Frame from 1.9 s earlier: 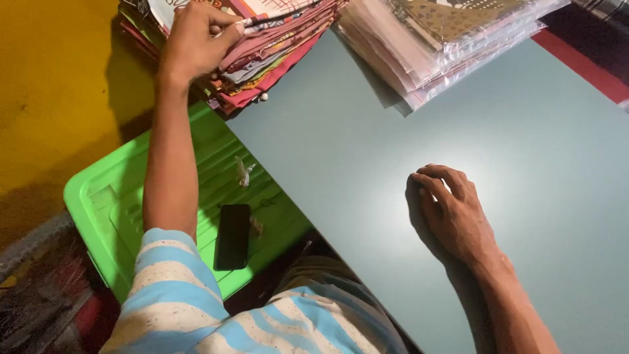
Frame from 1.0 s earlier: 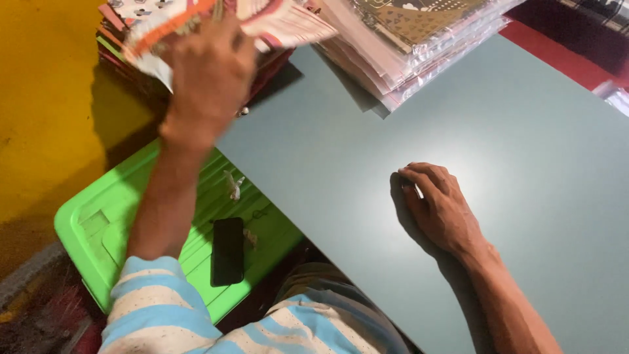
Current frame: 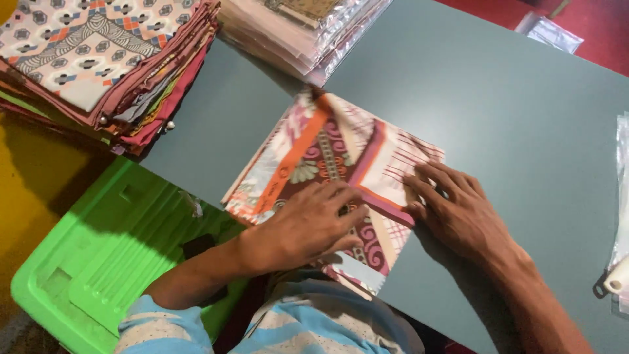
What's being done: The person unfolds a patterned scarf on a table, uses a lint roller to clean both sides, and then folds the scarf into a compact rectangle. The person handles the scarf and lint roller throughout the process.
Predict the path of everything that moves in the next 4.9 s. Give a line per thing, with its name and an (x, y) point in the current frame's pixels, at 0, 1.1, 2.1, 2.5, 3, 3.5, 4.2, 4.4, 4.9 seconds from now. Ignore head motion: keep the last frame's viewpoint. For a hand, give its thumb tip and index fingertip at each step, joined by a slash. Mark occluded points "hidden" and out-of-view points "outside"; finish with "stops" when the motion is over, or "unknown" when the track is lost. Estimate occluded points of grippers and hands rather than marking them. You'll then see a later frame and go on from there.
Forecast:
cream and brown patterned scarf: (339, 182) (473, 202) (484, 205) (481, 203) (466, 207) (470, 196) (506, 102) (507, 113) (460, 186)
left hand: (358, 242)/(364, 211) (394, 244)/(393, 233) (437, 179)/(485, 133) (397, 222)/(396, 218) (369, 236)/(390, 244) (383, 218)/(416, 215) (444, 97)/(457, 96) (422, 133)/(449, 128) (412, 145)/(411, 147)
right hand: (409, 208)/(406, 182) (556, 199)/(567, 193) (541, 264)/(518, 262) (548, 264)/(528, 258) (496, 312)/(473, 275) (471, 297)/(464, 241) (540, 153)/(539, 132) (539, 173)/(544, 179) (545, 184)/(540, 165)

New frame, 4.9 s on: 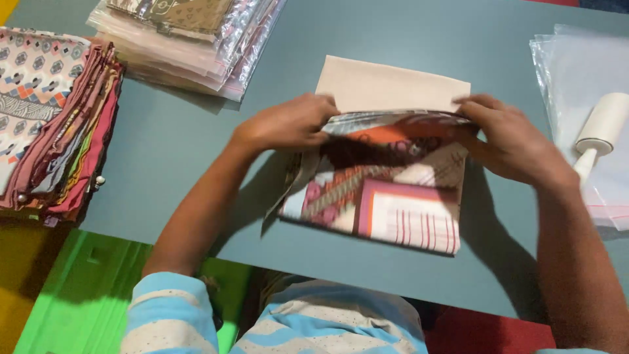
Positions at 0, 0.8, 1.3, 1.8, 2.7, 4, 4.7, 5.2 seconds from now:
cream and brown patterned scarf: (383, 157) (381, 186) (414, 46) (405, 93) (400, 169) (401, 144) (405, 148) (406, 153)
left hand: (325, 133)/(326, 134) (327, 150)/(316, 146) (345, 49)/(350, 48) (338, 131)/(345, 127) (381, 273)/(413, 222) (381, 242)/(400, 199) (386, 185)/(389, 164) (352, 134)/(358, 117)
right hand: (457, 132)/(451, 115) (458, 191)/(443, 201) (489, 86)/(483, 76) (466, 182)/(458, 170) (414, 117)/(411, 119) (414, 199)/(405, 179) (414, 191)/(408, 176) (505, 137)/(509, 135)

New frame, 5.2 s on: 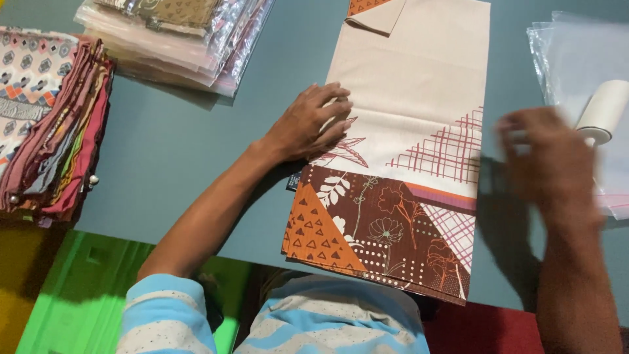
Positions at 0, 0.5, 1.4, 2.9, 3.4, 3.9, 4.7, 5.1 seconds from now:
white lint roller: (599, 123) (592, 128) (364, 137) (408, 125) (393, 234) (448, 133) (468, 181) (480, 257)
left hand: (346, 127)/(351, 109) (317, 131)/(317, 121) (318, 96)/(335, 89) (348, 111)/(363, 89) (343, 114)/(360, 94) (391, 91)/(407, 63) (400, 139)/(415, 116) (400, 141)/(413, 118)
right hand: (501, 126)/(506, 124) (571, 135)/(579, 154) (392, 154)/(384, 140) (433, 141)/(428, 126) (431, 248)/(412, 237) (475, 155)/(470, 139) (495, 207)/(490, 189) (514, 268)/(498, 258)

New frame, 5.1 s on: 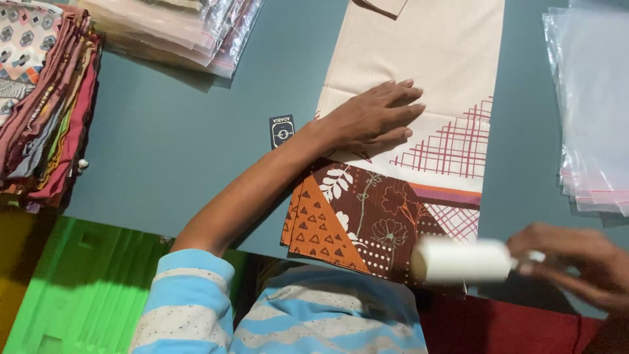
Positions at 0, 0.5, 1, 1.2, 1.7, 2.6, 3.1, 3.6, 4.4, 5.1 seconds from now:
white lint roller: (491, 261) (474, 147) (555, 55) (486, 110) (528, 28) (485, 33) (441, 49) (386, 97) (347, 218) (390, 158)
left hand: (409, 133)/(424, 109) (417, 275)/(464, 231) (410, 282)/(459, 243) (410, 281)/(459, 242) (411, 282)/(461, 245) (411, 280)/(459, 241) (411, 281)/(459, 240) (425, 241)/(454, 212) (332, 83)/(344, 79) (338, 98)/(345, 79)
right hand: (523, 271)/(506, 260) (499, 171)/(492, 157) (563, 97)/(567, 74) (519, 148)/(514, 117) (540, 65)/(540, 45) (502, 69)/(507, 52) (468, 81)/(466, 63) (426, 117)/(415, 98) (393, 233)/(368, 219) (427, 187)/(409, 160)

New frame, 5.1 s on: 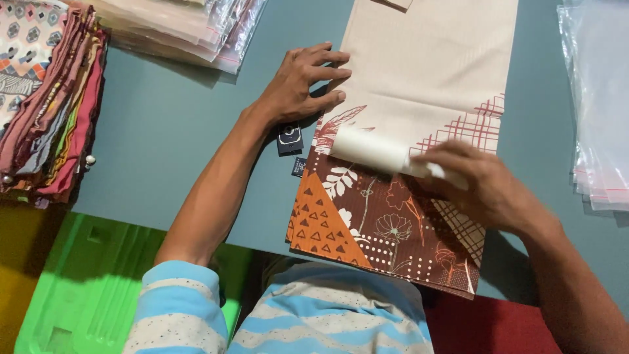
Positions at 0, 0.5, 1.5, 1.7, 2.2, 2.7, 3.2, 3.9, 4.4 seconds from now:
white lint roller: (395, 157) (435, 165) (468, 170) (448, 249) (475, 225) (504, 213) (502, 143) (524, 108) (490, 142)
left hand: (342, 96)/(350, 76) (340, 96)/(349, 75) (339, 96)/(348, 76) (340, 95)/(349, 75) (339, 97)/(348, 77) (362, 106)/(370, 88) (403, 254)/(447, 204) (357, 116)/(337, 101) (341, 124)/(324, 100)
right hand: (432, 188)/(414, 160) (488, 189)/(456, 170) (499, 203)/(486, 174) (497, 259)/(465, 248) (518, 250)/(493, 230) (540, 244)/(520, 215) (521, 186)/(517, 159) (522, 150)/(529, 132) (477, 172)/(511, 169)

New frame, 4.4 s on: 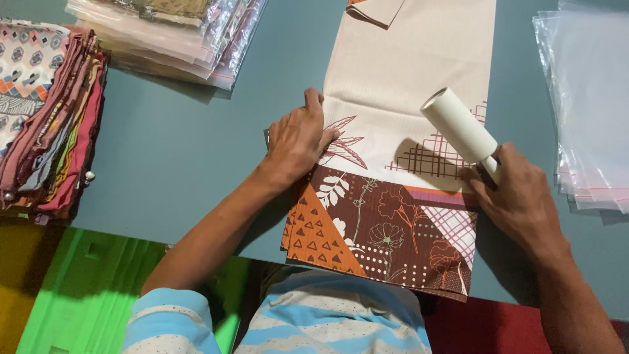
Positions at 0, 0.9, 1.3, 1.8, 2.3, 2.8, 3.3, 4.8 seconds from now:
white lint roller: (477, 146) (475, 146) (475, 145) (475, 141) (461, 91) (492, 46) (462, 112) (496, 43)
left hand: (335, 133)/(317, 110) (353, 57)/(351, 59) (348, 38)/(349, 31) (345, 31)/(344, 1) (398, 190)/(414, 155) (407, 220)/(433, 166) stops
right hand: (465, 174)/(497, 170) (468, 173)/(490, 163) (471, 171)/(491, 163) (474, 170)/(493, 160) (478, 127)/(485, 102) (504, 75)/(508, 58) (492, 123)/(485, 114) (511, 73)/(515, 55)

